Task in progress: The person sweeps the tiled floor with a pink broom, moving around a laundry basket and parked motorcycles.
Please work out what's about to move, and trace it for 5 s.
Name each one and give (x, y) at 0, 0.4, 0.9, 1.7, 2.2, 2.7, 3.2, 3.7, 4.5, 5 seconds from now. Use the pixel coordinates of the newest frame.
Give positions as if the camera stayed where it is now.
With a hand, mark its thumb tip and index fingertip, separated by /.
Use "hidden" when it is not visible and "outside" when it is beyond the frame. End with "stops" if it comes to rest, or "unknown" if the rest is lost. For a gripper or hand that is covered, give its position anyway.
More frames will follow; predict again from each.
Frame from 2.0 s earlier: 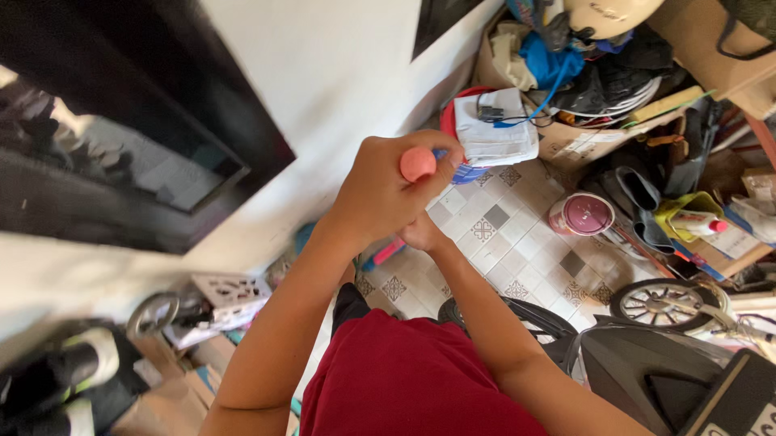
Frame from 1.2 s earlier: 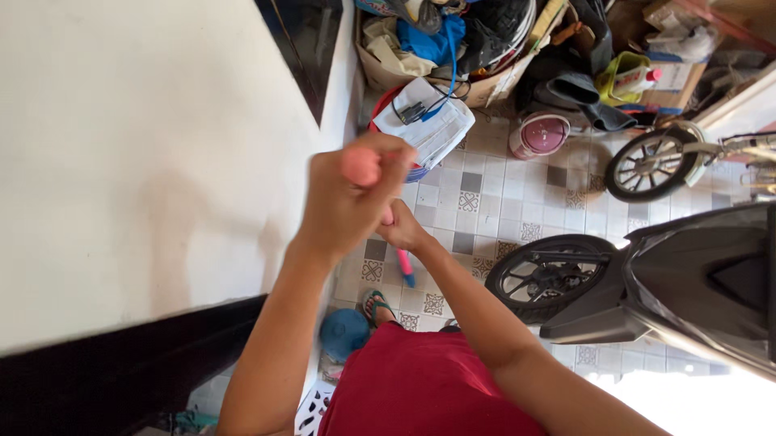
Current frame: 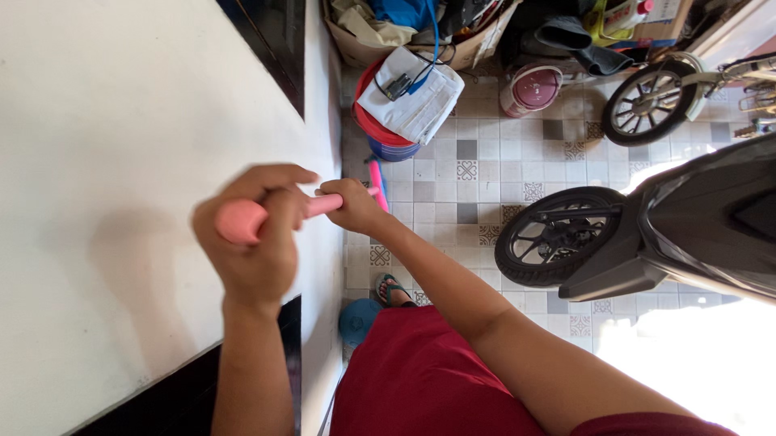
pink broom: (327, 202) (388, 190) (482, 189) (545, 93) (570, 101) (583, 92) (583, 132) (655, 115) (680, 137) (584, 159)
left hand: (284, 189)/(307, 182) (433, 156)/(450, 154) (542, 145)/(568, 156) (627, 92)/(640, 89) (657, 129)/(667, 125) (695, 66)/(710, 64) (710, 123)/(725, 121) (739, 135)/(751, 132) (759, 156)/outside (654, 156)/(663, 163)
right hand: (323, 203)/(322, 200) (337, 168)/(338, 161) (449, 188)/(451, 185) (497, 87)/(504, 100) (522, 103)/(523, 111) (517, 108)/(522, 110) (514, 140)/(521, 143) (593, 107)/(600, 123) (619, 132)/(618, 148) (533, 150)/(535, 166)

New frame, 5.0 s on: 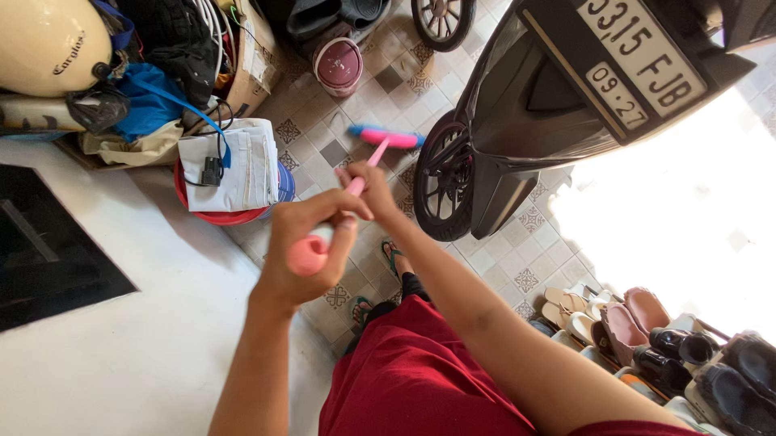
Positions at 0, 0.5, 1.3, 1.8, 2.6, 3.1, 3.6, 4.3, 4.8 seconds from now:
pink broom: (355, 187) (307, 322) (507, 368) (560, 402) (639, 343) (659, 366) (718, 301) outside outside
left hand: (349, 216)/(362, 216) (259, 386)/(280, 386) (607, 420)/(625, 417) outside outside outside outside outside outside
right hand: (338, 174)/(353, 184) (306, 289)/(317, 290) (453, 350)/(455, 308) (471, 343)/(469, 334) (565, 279)/(569, 288) (577, 300)/(584, 306) (637, 268)/(632, 283) outside (707, 165)/(695, 183)

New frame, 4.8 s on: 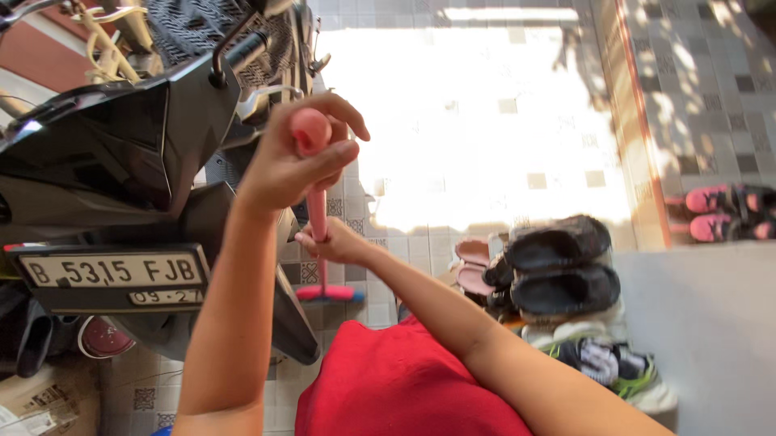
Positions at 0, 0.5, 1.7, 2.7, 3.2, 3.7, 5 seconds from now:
pink broom: (318, 218) (359, 133) (357, 72) (417, 81) (450, 20) outside outside
left hand: (358, 146)/(364, 139) (415, 39)/(417, 28) outside (454, 27)/(470, 14) outside outside outside
right hand: (299, 239)/(312, 251) (329, 156)/(330, 152) (330, 96)/(337, 72) (399, 88)/(391, 91) (434, 73)/(442, 75) (470, 34)/(475, 32) outside

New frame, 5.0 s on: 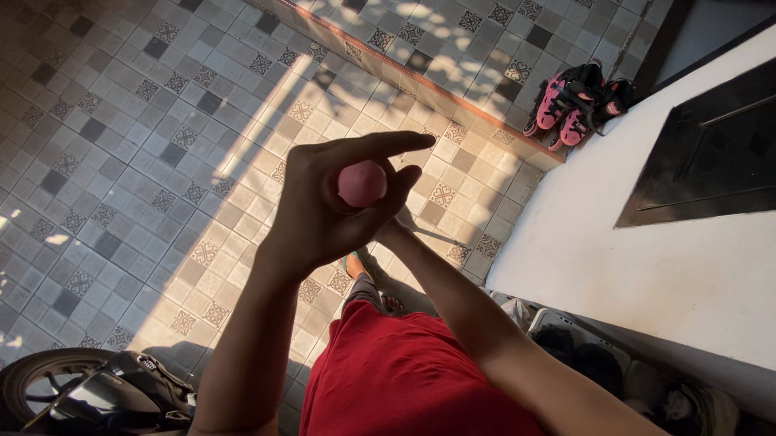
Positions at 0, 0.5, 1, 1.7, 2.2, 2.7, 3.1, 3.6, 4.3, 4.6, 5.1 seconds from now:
pink broom: (366, 189) (415, 164) (345, 30) (433, 60) outside (446, 36) outside outside outside outside outside
left hand: (412, 178)/(423, 140) (388, 109)/(398, 105) outside outside outside outside outside outside outside outside outside
right hand: (336, 199)/(345, 199) (425, 183)/(428, 181) (302, 81)/(311, 81) (427, 96)/(435, 100) (386, 17)/(391, 20) (450, 78)/(457, 84) outside outside outside outside outside

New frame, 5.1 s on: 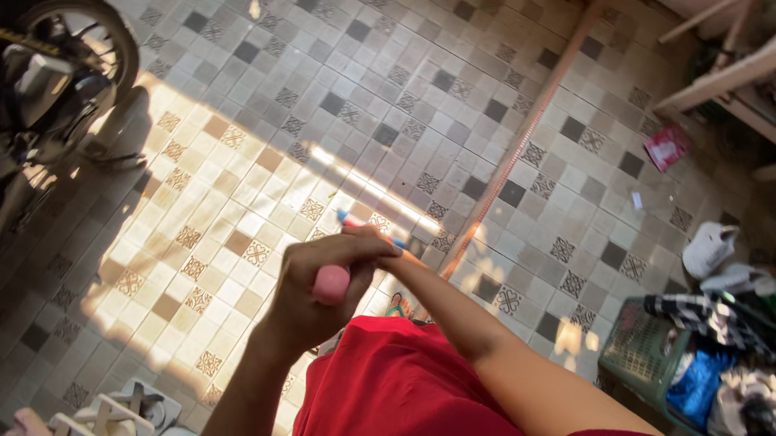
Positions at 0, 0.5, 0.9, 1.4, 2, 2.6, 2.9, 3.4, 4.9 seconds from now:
pink broom: (346, 260) (182, 299) (169, 302) (157, 252) (41, 182) outside outside outside outside
left hand: (372, 260)/(382, 248) outside (99, 322)/(108, 309) (71, 303)/(73, 289) outside outside outside outside outside
right hand: (341, 241)/(348, 244) (232, 288)/(235, 279) (192, 304)/(195, 303) (187, 232)/(202, 229) (92, 225)/(86, 217) (39, 216)/(65, 214) outside outside outside

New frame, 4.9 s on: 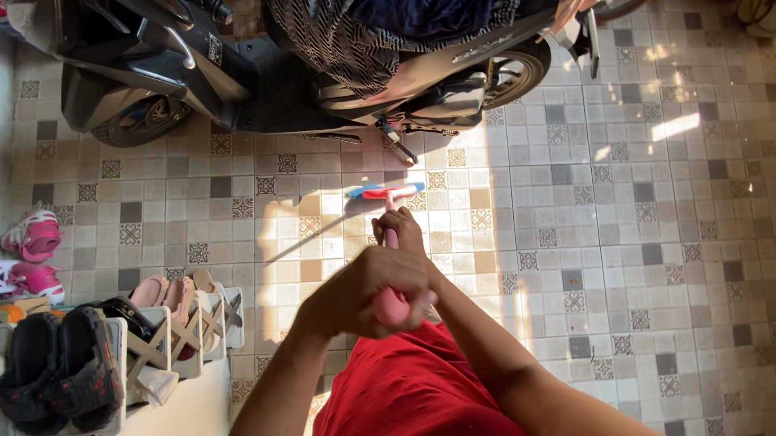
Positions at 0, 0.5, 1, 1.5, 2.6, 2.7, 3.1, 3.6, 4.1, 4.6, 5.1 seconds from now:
pink broom: (392, 240) (378, 264) (504, 232) (533, 245) (686, 263) (656, 251) (603, 150) (664, 43) (679, 16) (730, 105) (742, 122)
left hand: (423, 302)/(397, 302) (447, 289)/(460, 283) (541, 257)/(569, 255) (669, 215)/(700, 207) (757, 270)/outside (727, 263)/(751, 263) (718, 107)/(738, 103) outside outside outside outside
right hand: (377, 224)/(381, 227) (338, 252)/(343, 252) (464, 222)/(469, 221) (458, 239)/(457, 232) (666, 252)/(668, 255) (595, 217)/(593, 219) (539, 167)/(534, 157) (602, 52)/(606, 42) (601, 66)/(599, 64) (647, 127)/(648, 125) (638, 148)/(638, 147)

